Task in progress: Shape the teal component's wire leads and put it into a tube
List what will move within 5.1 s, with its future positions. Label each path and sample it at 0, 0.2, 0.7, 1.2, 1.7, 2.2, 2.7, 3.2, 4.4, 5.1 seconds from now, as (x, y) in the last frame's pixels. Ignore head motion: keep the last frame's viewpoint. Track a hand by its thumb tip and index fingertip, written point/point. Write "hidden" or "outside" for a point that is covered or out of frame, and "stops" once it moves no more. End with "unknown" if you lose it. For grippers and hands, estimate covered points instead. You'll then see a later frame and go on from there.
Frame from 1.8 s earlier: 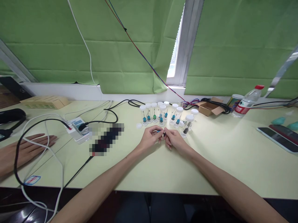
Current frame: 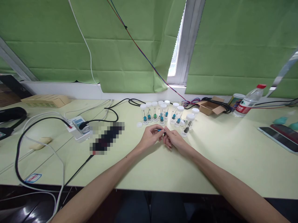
right hand: (164, 126)/(165, 143) (164, 126)/(165, 143) (164, 126)/(165, 143) (164, 126)/(165, 144) (165, 126)/(165, 144) (163, 127)/(163, 138) (165, 126)/(164, 140) (164, 127)/(164, 137) stops

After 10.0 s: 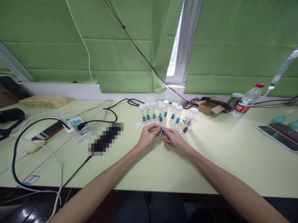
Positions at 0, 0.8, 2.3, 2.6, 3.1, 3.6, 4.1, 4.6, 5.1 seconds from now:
right hand: (163, 125)/(162, 136) (162, 126)/(162, 136) (161, 127)/(162, 138) (161, 128)/(162, 139) (161, 128)/(161, 140) (162, 128)/(161, 140) stops

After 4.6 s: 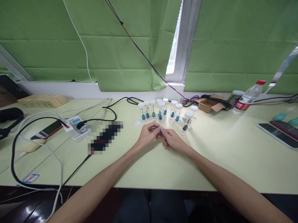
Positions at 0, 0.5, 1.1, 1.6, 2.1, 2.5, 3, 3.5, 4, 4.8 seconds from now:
right hand: (161, 127)/(159, 140) (161, 127)/(160, 141) (160, 127)/(160, 141) (161, 127)/(161, 141) (162, 125)/(161, 137) (160, 127)/(160, 136) stops

